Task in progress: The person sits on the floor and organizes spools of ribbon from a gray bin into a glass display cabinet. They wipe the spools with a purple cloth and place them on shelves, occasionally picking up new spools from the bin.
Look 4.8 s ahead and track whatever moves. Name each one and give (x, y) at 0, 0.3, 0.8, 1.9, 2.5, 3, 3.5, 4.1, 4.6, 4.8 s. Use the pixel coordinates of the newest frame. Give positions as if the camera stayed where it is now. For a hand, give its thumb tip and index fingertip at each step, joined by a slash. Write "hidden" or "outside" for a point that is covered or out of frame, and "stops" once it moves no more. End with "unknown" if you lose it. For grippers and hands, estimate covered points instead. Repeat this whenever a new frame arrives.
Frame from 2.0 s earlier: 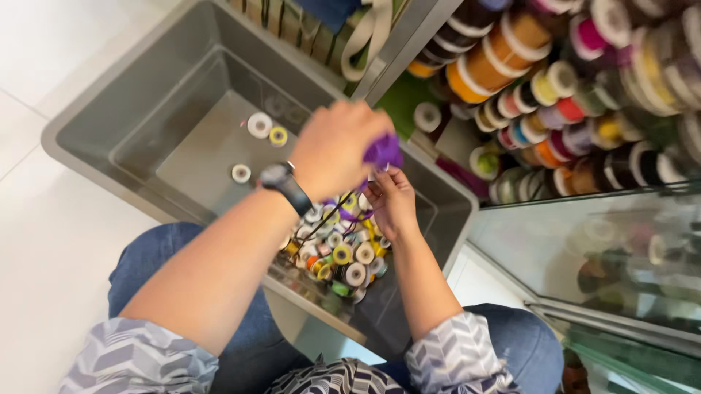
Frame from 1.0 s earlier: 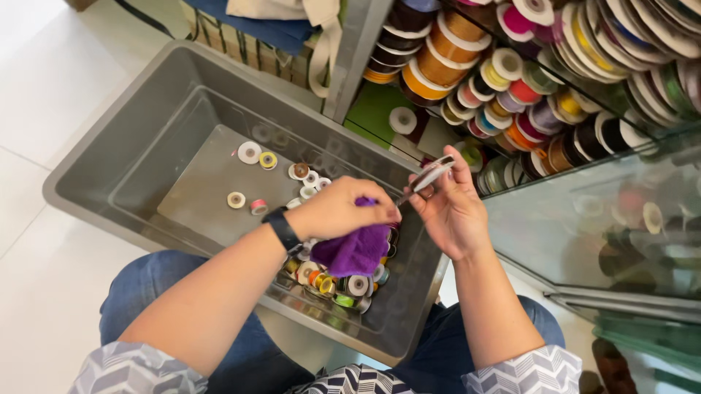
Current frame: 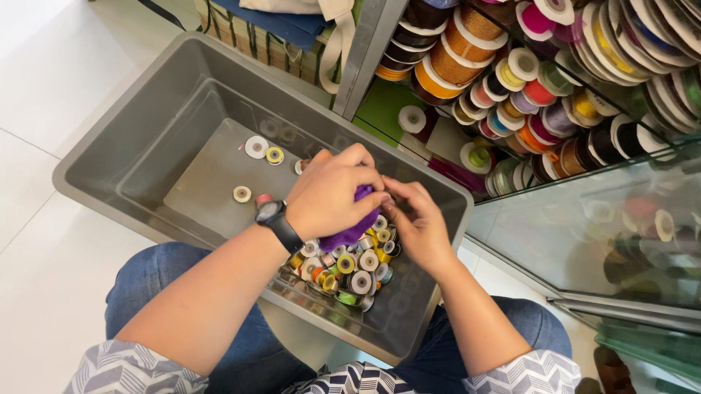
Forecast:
purple cloth: (353, 224) (322, 185) (348, 231) (356, 222) (357, 220) (366, 226) (363, 218) (364, 218) (367, 230) (366, 223)
white spool of dark brown ribbon: (397, 180) (390, 180) (412, 173) (397, 187) (407, 179) (406, 184) (401, 182) (402, 176) (409, 183) (398, 182)
left hand: (382, 197)/(378, 194) (402, 221)/(398, 207) (380, 198)/(377, 160) (381, 195)/(384, 183) (385, 190)/(389, 173) (399, 194)/(397, 177) (394, 196)/(394, 171) (383, 188)/(391, 177) (400, 191)/(401, 178) (393, 198)/(396, 169)
right hand: (381, 204)/(383, 178) (393, 194)/(393, 186) (423, 183)/(435, 183) (419, 194)/(418, 190) (452, 185)/(440, 180) (436, 186)/(431, 191) (426, 184)/(429, 184) (437, 183)/(434, 186) (441, 186)/(438, 191) (426, 187)/(428, 191)

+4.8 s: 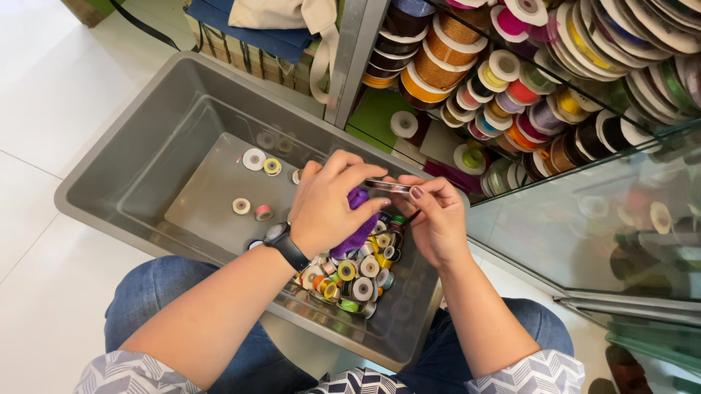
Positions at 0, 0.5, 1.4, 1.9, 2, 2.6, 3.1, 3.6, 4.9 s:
left hand: (382, 202)/(383, 173) (386, 196)/(383, 179) (387, 198)/(383, 178) (388, 197)/(383, 181) (389, 200)/(383, 175) (386, 196)/(389, 171) (383, 186)/(383, 160) (380, 187)/(370, 173) (384, 191)/(373, 177)

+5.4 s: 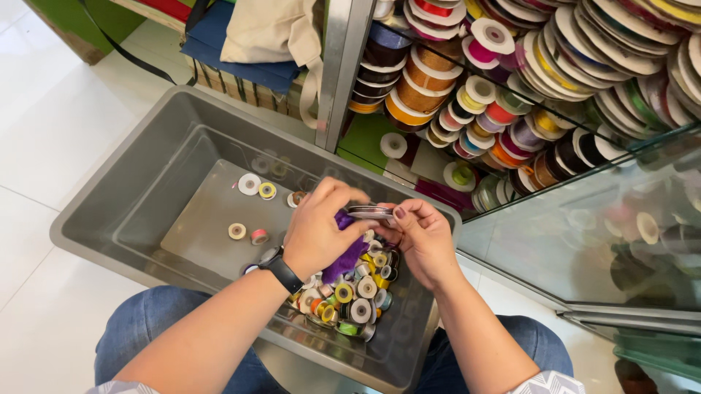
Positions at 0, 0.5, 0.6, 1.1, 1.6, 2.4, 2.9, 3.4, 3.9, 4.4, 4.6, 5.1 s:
purple cloth: (347, 254) (345, 249) (344, 250) (345, 255) (350, 257) (345, 255) (343, 258) (353, 261) (338, 267) (342, 265) (341, 263) (336, 263)
white spool of dark brown ribbon: (370, 212) (375, 207) (372, 205) (374, 211) (379, 208) (376, 210) (378, 208) (377, 205) (378, 209) (380, 210) (377, 208) (382, 202)
left hand: (371, 225)/(366, 200) (362, 212)/(369, 201) (363, 212)/(368, 200) (372, 215)/(369, 199) (373, 208)/(370, 195) (367, 211)/(374, 203) (370, 211)/(367, 197) (370, 204)/(364, 192) (374, 214)/(374, 201) (373, 211)/(371, 204) (369, 206)/(368, 199) (375, 217)/(368, 185)
right hand: (398, 207)/(398, 211) (395, 208)/(402, 206) (396, 209)/(401, 206) (401, 207)/(403, 207) (404, 210)/(400, 199) (398, 209)/(384, 199) (401, 205)/(395, 192) (387, 219)/(400, 197) (385, 214)/(391, 200) (402, 200)/(399, 195) (399, 204)/(400, 199) (395, 207)/(405, 200)

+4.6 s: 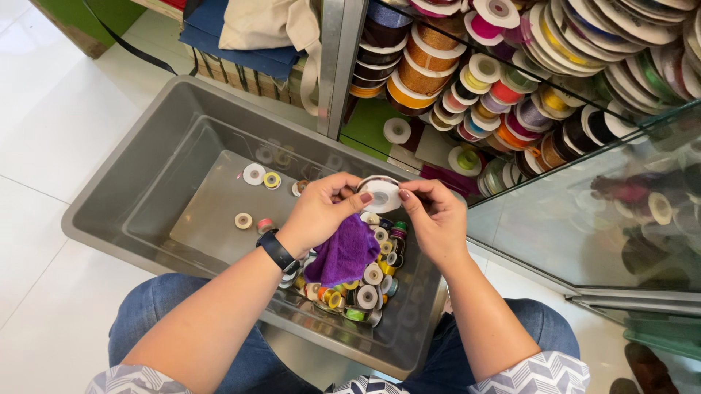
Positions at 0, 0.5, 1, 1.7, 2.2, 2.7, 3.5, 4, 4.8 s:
purple cloth: (344, 251) (339, 250) (346, 247) (355, 253) (353, 256) (354, 250) (358, 258) (355, 250) (355, 259)
white spool of dark brown ribbon: (379, 195) (384, 188) (380, 191) (384, 192) (386, 196) (379, 186) (378, 188) (369, 178) (378, 188)
left hand: (371, 192)/(370, 186) (377, 203)/(370, 171) (375, 196)/(371, 184) (380, 201)/(375, 193) (383, 204)/(377, 194) (375, 194)/(369, 191) (378, 199)/(368, 197) (371, 188)/(364, 188) (376, 198)/(368, 197)
right hand: (401, 191)/(403, 185) (398, 193)/(408, 185) (395, 194)/(404, 188) (408, 184)/(411, 191) (418, 184)/(418, 190) (404, 187)/(404, 187) (416, 187)/(418, 191) (393, 196)/(397, 192) (423, 192)/(424, 192)

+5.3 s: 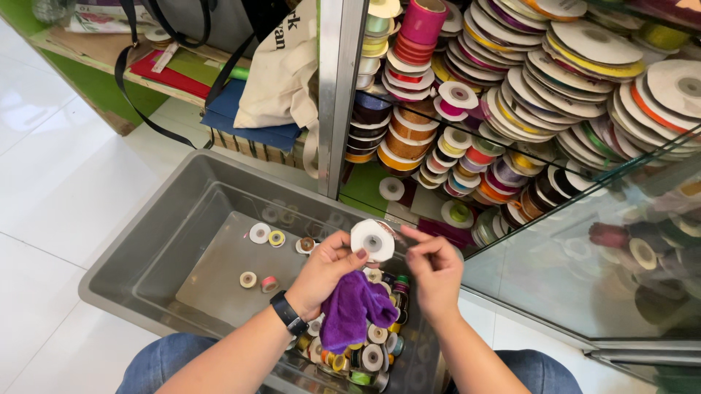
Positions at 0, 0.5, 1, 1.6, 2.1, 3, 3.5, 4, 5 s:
left hand: (369, 248)/(366, 248) (369, 246)/(366, 249) (367, 248)/(366, 250) (377, 255)/(373, 249) (376, 256)/(372, 245) (370, 257)/(374, 236) (372, 255)/(375, 238) (369, 247)/(371, 225) (376, 261)/(372, 224)
right hand: (405, 250)/(412, 254) (417, 248)/(419, 250) (414, 241)/(417, 242) (383, 255)/(414, 253) (390, 250)/(413, 253) (389, 256)/(412, 238) (389, 254)/(406, 233) (382, 257)/(392, 238) (382, 256)/(389, 239)

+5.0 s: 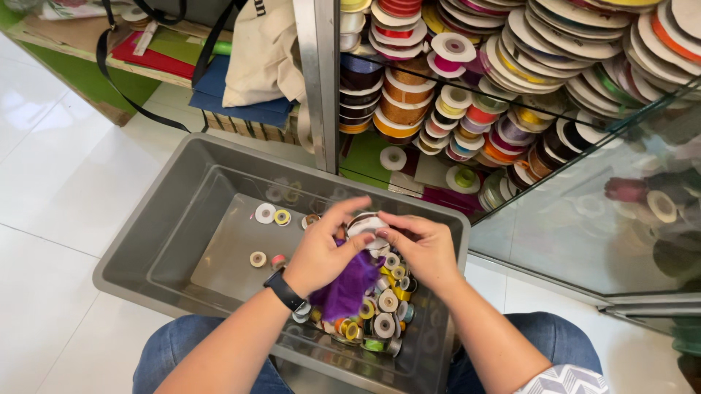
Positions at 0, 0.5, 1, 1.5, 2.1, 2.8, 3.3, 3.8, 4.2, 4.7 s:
left hand: (370, 237)/(363, 199) (370, 233)/(367, 223) (367, 230)/(364, 220) (363, 228)/(359, 217) (366, 228)/(362, 219) (366, 227)/(362, 217) (372, 229)/(370, 217) (368, 233)/(371, 218) (364, 228)/(361, 215) (354, 215)/(354, 211)
right hand: (377, 231)/(383, 213) (376, 237)/(383, 218) (381, 227)/(390, 218) (389, 219)/(399, 205) (398, 212)/(404, 201) (397, 217)/(404, 207) (402, 227)/(381, 209) (389, 228)/(378, 220) (388, 237)/(393, 209) (390, 222)/(392, 215)

